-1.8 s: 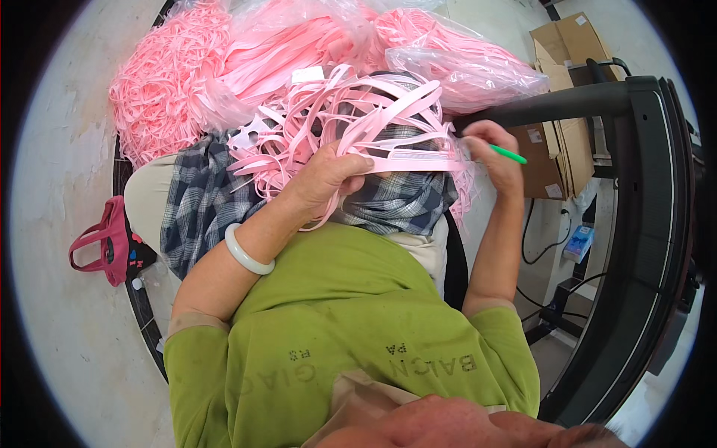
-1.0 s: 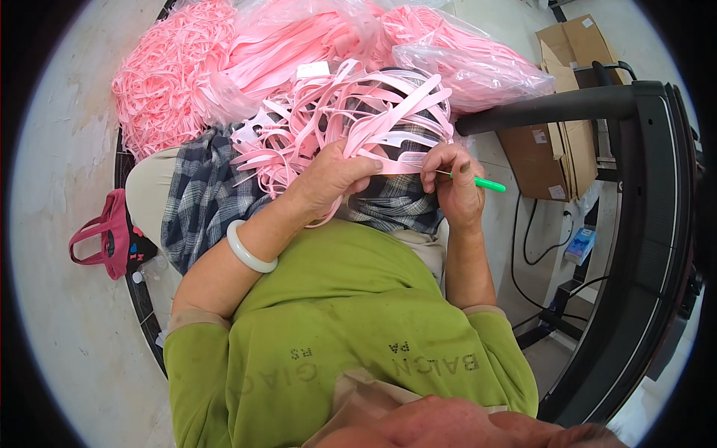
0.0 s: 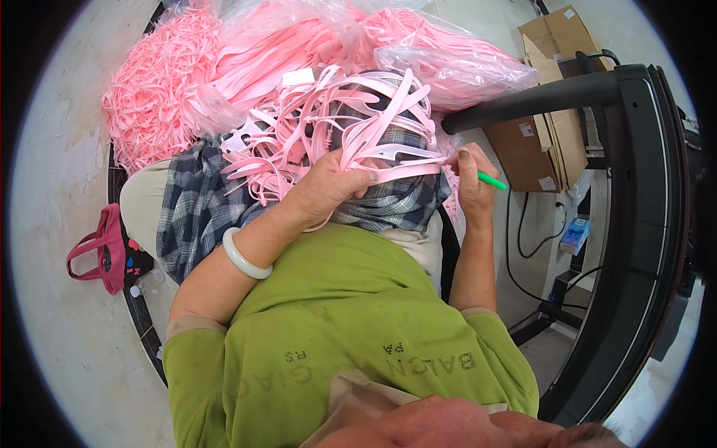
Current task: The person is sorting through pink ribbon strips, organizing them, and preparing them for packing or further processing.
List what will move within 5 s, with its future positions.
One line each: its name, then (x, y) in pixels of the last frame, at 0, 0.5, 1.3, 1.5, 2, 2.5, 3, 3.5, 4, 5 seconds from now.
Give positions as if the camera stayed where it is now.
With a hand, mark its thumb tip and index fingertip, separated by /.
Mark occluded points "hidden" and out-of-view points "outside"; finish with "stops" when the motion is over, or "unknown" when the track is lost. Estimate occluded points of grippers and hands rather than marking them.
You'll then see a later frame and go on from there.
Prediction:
green-handled pick tool: (488, 179) (441, 182) (432, 172) (509, 146) (478, 143) (372, 242) (374, 239) (388, 234) (388, 234) hidden
bundle of pink ribbon strips: (336, 137) (335, 136) (335, 137) (336, 139) (338, 137) (338, 140) (329, 151) (327, 151) (339, 148) (353, 149)
left hand: (379, 177)/(384, 166) (371, 172)/(372, 170) (376, 191)/(379, 188) (364, 184)/(377, 175) (375, 183)/(378, 180) (372, 181)/(370, 165) (375, 207)/(376, 193) (374, 205)/(373, 185) (274, 146)/(277, 120) (348, 81)/(336, 75)
right hand: (464, 148)/(454, 164) (418, 167)/(414, 158) (408, 168)/(410, 156) (495, 134)/(489, 139) (466, 139)/(465, 136) (391, 249)/(377, 237) (387, 243)/(380, 233) (439, 131)/(433, 119) (453, 158)/(453, 120) (408, 75)/(402, 73)

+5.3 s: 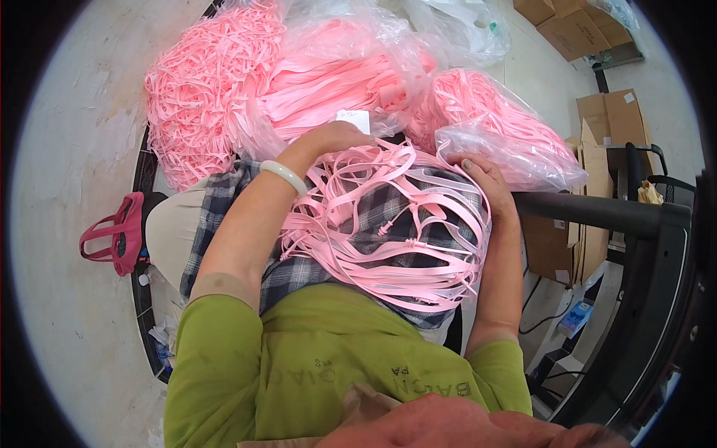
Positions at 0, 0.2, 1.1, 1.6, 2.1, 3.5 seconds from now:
bundle of pink ribbon strips: (387, 224) (378, 223) (369, 227) (361, 229) (371, 228) (380, 225)
left hand: (376, 140)/(359, 143) (347, 139)/(336, 146) (320, 211)/(339, 168) (308, 207)/(325, 168) (325, 240)/(351, 200) (332, 243)/(337, 232)
right hand: (463, 162)/(451, 162) (465, 155)/(452, 155) (369, 167)/(347, 134) (391, 196)/(392, 187) (398, 195)/(399, 186) (384, 164)/(392, 148)

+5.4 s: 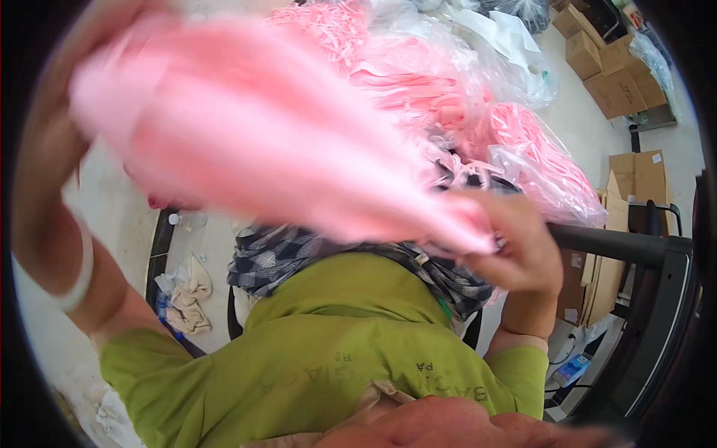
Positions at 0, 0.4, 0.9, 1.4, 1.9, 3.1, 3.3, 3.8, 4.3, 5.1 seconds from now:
bundle of pink ribbon strips: (280, 134) (292, 234) (310, 234) (315, 226) (303, 220) (293, 223) (287, 226) (278, 226) (275, 233) (290, 226)
left hand: (157, 94)/(166, 44) (199, 276)/(197, 253) (310, 152)/(328, 136) (320, 118)/(315, 111) (240, 157)/(235, 143) (222, 182)/(221, 171) (222, 171)/(220, 164) (225, 167)/(221, 166) (235, 163)/(231, 152) (257, 131)/(259, 132)
right hand: (470, 245)/(448, 200) (356, 263)/(334, 239) (348, 173)/(346, 155) (376, 145)/(376, 142) (375, 160)/(369, 145) (333, 188)/(330, 173) (345, 200)/(348, 190) (300, 212)/(300, 200) (310, 158)/(305, 135) (314, 129)/(304, 114)

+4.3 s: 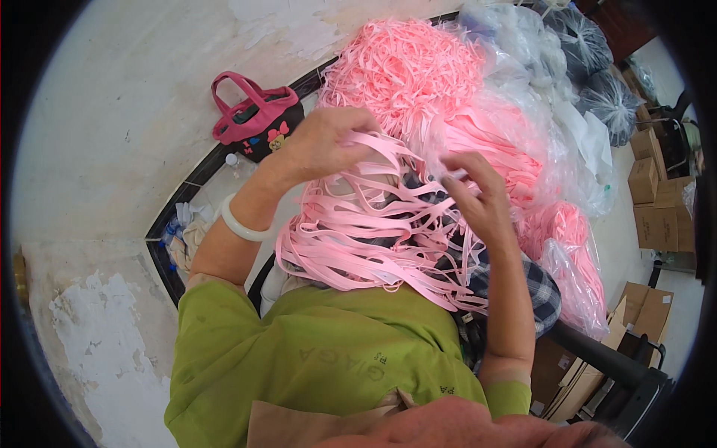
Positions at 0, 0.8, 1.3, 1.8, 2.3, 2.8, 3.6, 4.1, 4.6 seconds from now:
bundle of pink ribbon strips: (370, 230) (379, 229) (395, 227) (401, 228) (400, 230) (407, 226) (401, 233) (398, 236) (410, 238)
left hand: (367, 147)/(366, 134) (397, 130)/(397, 132) (465, 120)/(461, 121) (460, 72)/(461, 76) (422, 46)/(429, 46) (482, 89)/(486, 95) (428, 52)/(435, 56) (466, 79)/(467, 86) (466, 122)/(465, 121)
right hand: (440, 184)/(444, 162) (444, 159)/(440, 140) (471, 142)/(465, 138) (572, 159)/(565, 153) (610, 231)/(607, 224) (485, 131)/(475, 124) (599, 192)/(594, 192) (436, 135)/(435, 126) (546, 147)/(537, 138)

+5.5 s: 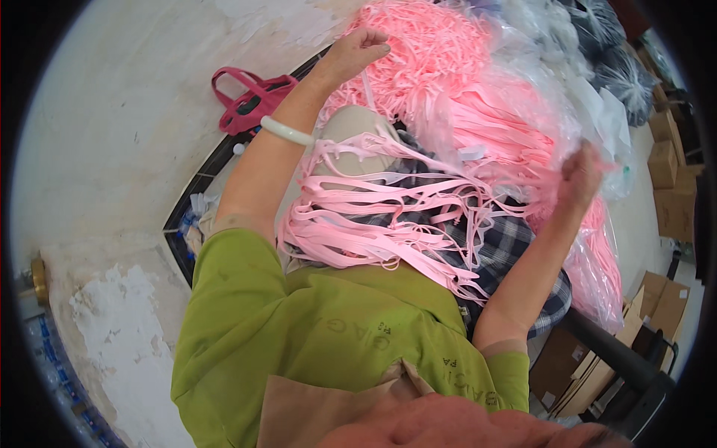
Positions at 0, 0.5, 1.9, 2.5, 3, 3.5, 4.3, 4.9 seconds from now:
bundle of pink ribbon strips: (381, 215) (360, 214) (377, 210) (375, 207) (370, 210) (356, 215) (349, 214) (372, 217)
left hand: (387, 49)/(386, 45) (305, 172)/(313, 169) (371, 122)/(367, 129) (366, 109)/(368, 110) (309, 122)/(314, 118) (309, 170)/(316, 166) (363, 126)/(364, 139) (360, 116)/(362, 131)
right hand: (586, 146)/(580, 151) (436, 129)/(419, 125) (483, 111)/(467, 113) (613, 165)/(606, 177) (475, 125)/(473, 134) (358, 173)/(350, 168) (379, 145)/(382, 121) (450, 122)/(445, 112)

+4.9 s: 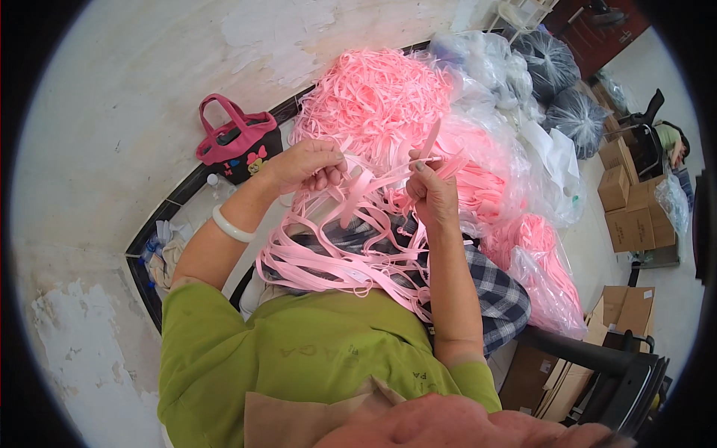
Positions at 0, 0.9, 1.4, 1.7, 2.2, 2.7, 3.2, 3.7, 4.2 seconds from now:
bundle of pink ribbon strips: (347, 246) (356, 250) (355, 244) (362, 248) (363, 251) (362, 249) (364, 243) (377, 252) (342, 260)
left hand: (341, 155)/(341, 169) (388, 196)/(409, 184) (399, 152)/(399, 166) (404, 168)/(409, 172) (410, 176)/(409, 183) (410, 184)/(406, 191) (355, 163)/(364, 147) (344, 163)/(353, 149) (279, 209)/(285, 212)
right hand: (418, 163)/(413, 155) (419, 163)/(418, 153) (436, 163)/(430, 151) (441, 167)/(430, 151) (433, 180)/(427, 149) (438, 168)/(434, 161) (519, 168)/(501, 173) (591, 244)/(587, 249) (393, 206)/(399, 205)

